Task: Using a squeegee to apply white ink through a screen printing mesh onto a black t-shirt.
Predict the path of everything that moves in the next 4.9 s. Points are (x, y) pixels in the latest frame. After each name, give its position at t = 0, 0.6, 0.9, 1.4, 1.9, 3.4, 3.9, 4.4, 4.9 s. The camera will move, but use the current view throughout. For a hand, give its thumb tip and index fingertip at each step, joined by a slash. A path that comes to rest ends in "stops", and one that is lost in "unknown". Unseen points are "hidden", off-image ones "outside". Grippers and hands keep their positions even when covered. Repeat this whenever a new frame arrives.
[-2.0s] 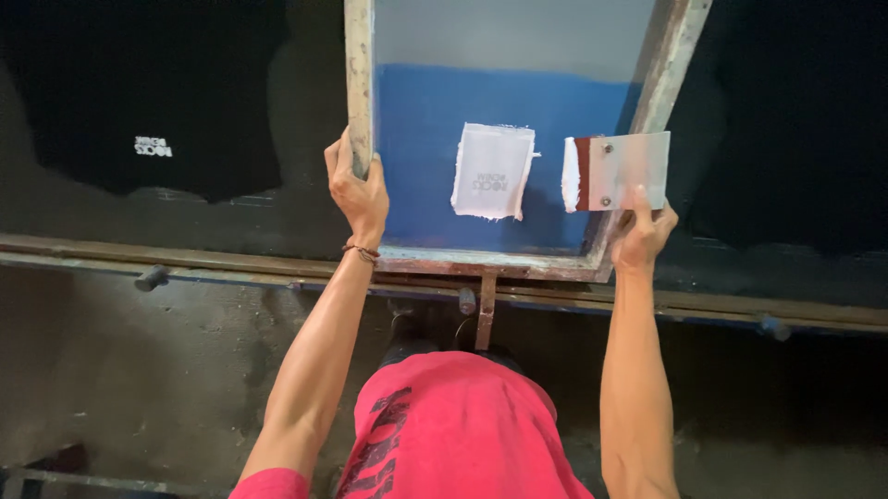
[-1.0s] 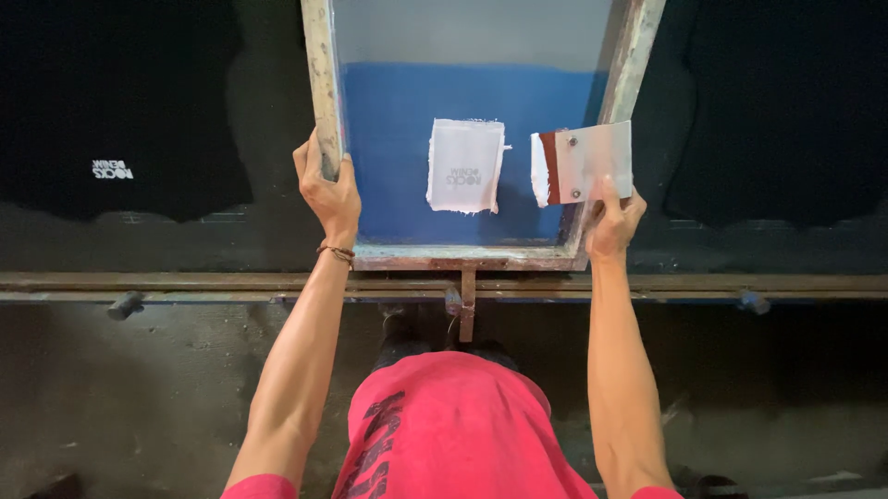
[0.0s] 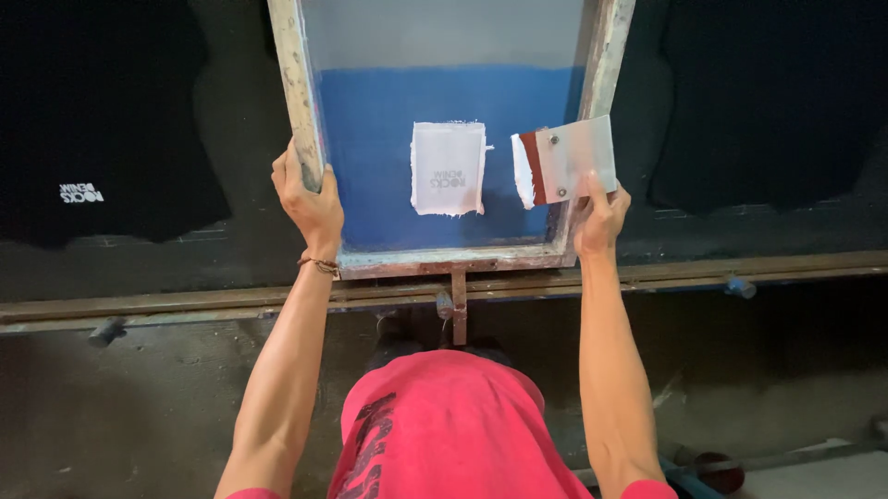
metal squeegee with red blade: (565, 162) (564, 167) (560, 168) (561, 168) (561, 169) (447, 173) (447, 196) stops
left hand: (331, 166)/(296, 134) (328, 167)/(296, 135) (325, 169)/(294, 136) (325, 168)/(295, 134) (328, 169)/(297, 136) (421, 186)/(423, 162) (410, 214)/(422, 204) (421, 198)/(427, 194) (422, 210)/(429, 203)
right hand: (590, 169)/(587, 194) (590, 169)/(585, 184) (588, 169)/(584, 188) (589, 175)/(586, 187) (583, 176)/(583, 184) (465, 185)/(471, 174) (465, 210)/(470, 201) (475, 196)/(482, 192) (473, 215)/(476, 204)

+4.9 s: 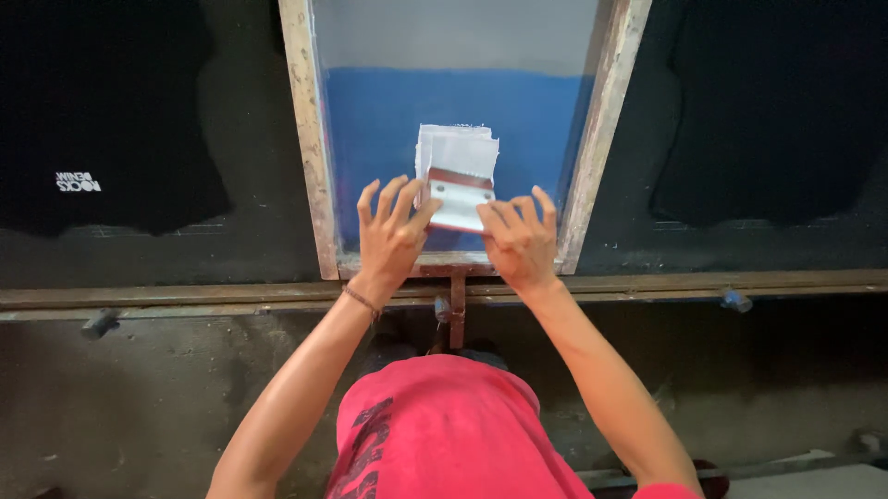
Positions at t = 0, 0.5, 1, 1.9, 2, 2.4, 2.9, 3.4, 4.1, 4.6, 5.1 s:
metal squeegee with red blade: (458, 200) (451, 204) (453, 190) (454, 158) (452, 173) (450, 230) (494, 197) (564, 164) stops
left hand: (427, 211)/(435, 204) (415, 218)/(427, 206) (416, 206)/(429, 195) (423, 177)/(431, 167) (417, 191)/(430, 181) (415, 248)/(429, 235) (396, 200)/(389, 174) (343, 173)/(294, 139) (330, 169)/(303, 139) stops
right hand: (478, 218)/(481, 207) (471, 214)/(481, 206) (475, 203)/(479, 195) (474, 171)/(482, 165) (476, 186)/(480, 178) (476, 241)/(475, 233) (510, 216)/(521, 217) (580, 182)/(589, 160) (575, 179)/(583, 160) (580, 179)/(583, 168) (580, 174)/(577, 178)

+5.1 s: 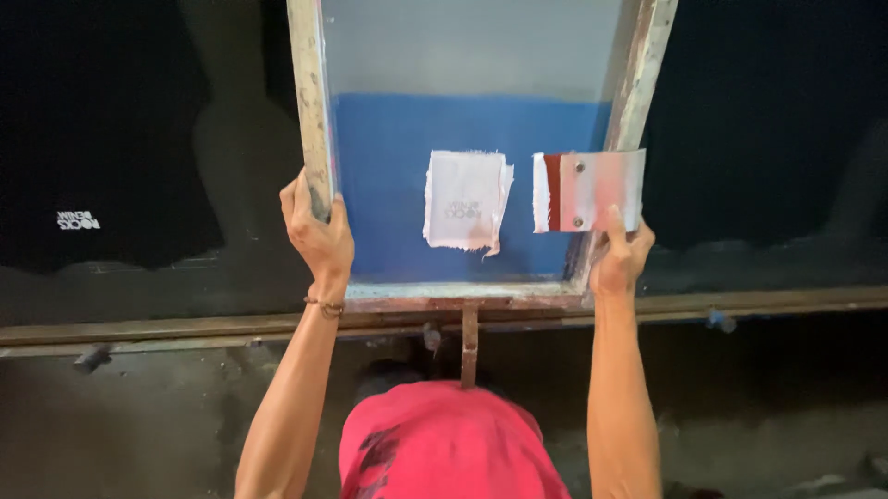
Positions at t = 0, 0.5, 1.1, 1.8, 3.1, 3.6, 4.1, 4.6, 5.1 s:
wooden screen printing frame with blue mesh: (475, 143) (469, 148) (476, 140) (478, 141) (482, 151) (476, 155) (477, 154) (476, 156) (475, 162)
right hand: (605, 198)/(601, 202) (600, 195)/(593, 215) (608, 204)/(606, 201) (612, 204)/(605, 199) (611, 202)/(613, 192) (614, 204)/(618, 195) (616, 208)/(615, 198) stops

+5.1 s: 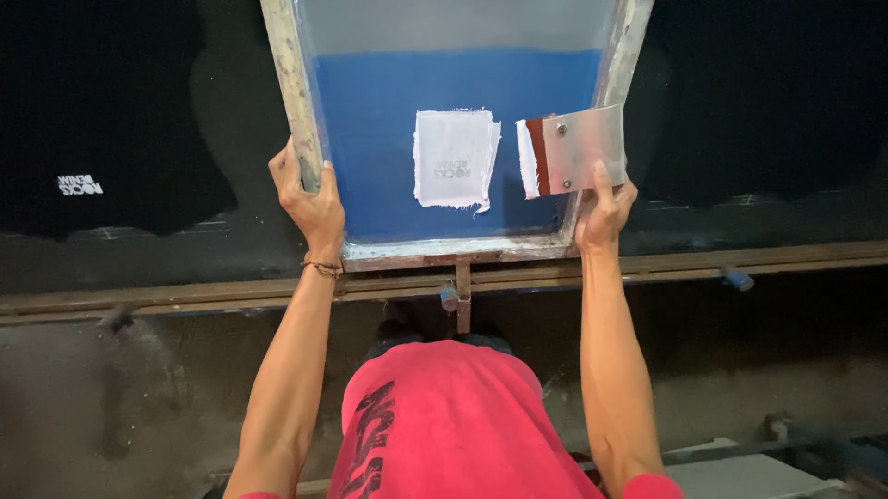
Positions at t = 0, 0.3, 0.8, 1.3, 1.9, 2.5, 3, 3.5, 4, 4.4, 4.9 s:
metal squeegee with red blade: (572, 152) (569, 152) (571, 152) (569, 156) (569, 152) (493, 170) (452, 171) (456, 217) (457, 170) (458, 219) (457, 158)
left hand: (329, 163)/(294, 131) (329, 162)/(294, 131) (326, 159)/(294, 130) (325, 160)/(293, 130) (326, 161)/(295, 127) (420, 170)/(385, 128) (433, 189)/(437, 181) (436, 231)/(438, 220) (438, 190)/(440, 181) (436, 239)/(440, 225) (438, 176)/(437, 167)
right hand: (591, 163)/(593, 151) (590, 158)/(590, 148) (597, 161)/(595, 152) (597, 162)/(594, 155) (592, 162)/(590, 153) (498, 180)/(507, 171) (474, 184)/(480, 174) (479, 220)/(484, 215) (484, 185)/(484, 177) (483, 230)/(484, 221) (477, 172)/(483, 163)

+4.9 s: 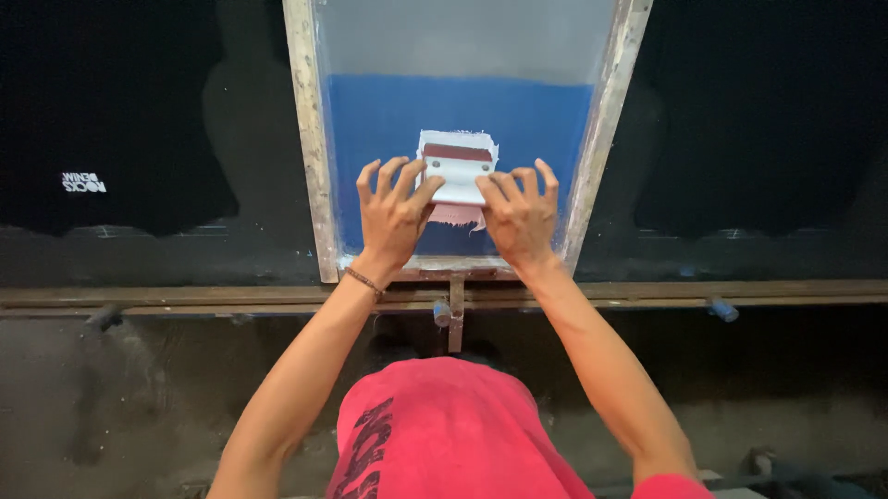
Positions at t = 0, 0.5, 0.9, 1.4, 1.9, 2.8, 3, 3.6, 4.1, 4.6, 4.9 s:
metal squeegee with red blade: (457, 175) (452, 238) (457, 163) (450, 223) (464, 227) (555, 176) (556, 176) (559, 176) stops
left hand: (438, 191)/(437, 182) (432, 253)/(435, 243) (438, 177)/(437, 170) (429, 242)/(433, 231) (433, 229)/(433, 211) (339, 178)/(296, 145) (334, 174)/(304, 144) stops
right hand: (475, 189)/(481, 181) (477, 248)/(477, 241) (479, 175)/(484, 169) (475, 236)/(473, 227) (477, 239)/(485, 230) (568, 193)/(601, 165) (563, 188)/(569, 172) (567, 186)/(568, 179) (571, 186)/(573, 176) (578, 189)/(579, 177) (583, 192)/(588, 178)

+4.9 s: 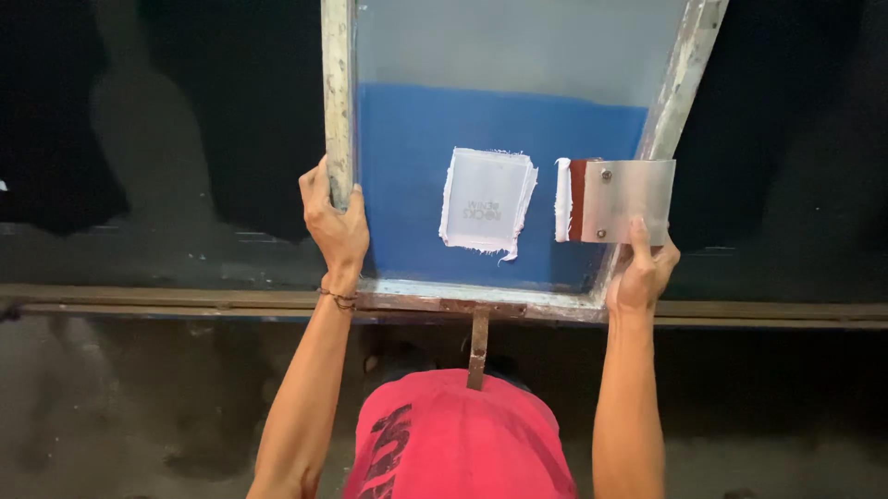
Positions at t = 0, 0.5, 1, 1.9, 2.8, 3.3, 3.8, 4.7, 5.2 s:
wooden screen printing frame with blue mesh: (504, 147) (507, 142) (507, 141) (503, 146) (503, 153) (500, 159) (496, 176) stops
metal squeegee with red blade: (615, 201) (613, 203) (613, 204) (612, 204) (613, 202) (613, 206) (604, 226) stops
left hand: (358, 189)/(329, 152) (358, 191)/(329, 153) (357, 191)/(328, 154) (358, 189)/(329, 152) (356, 188)/(330, 152) (359, 192)/(331, 156) (362, 205)/(333, 172) stops
right hand: (637, 220)/(643, 204) (635, 226)/(644, 211) (637, 226)/(644, 211) (639, 223)/(649, 211) (630, 217)/(635, 209) (636, 220)/(638, 214) (629, 242)/(631, 233) (618, 232)/(621, 219) (622, 234)/(622, 226)

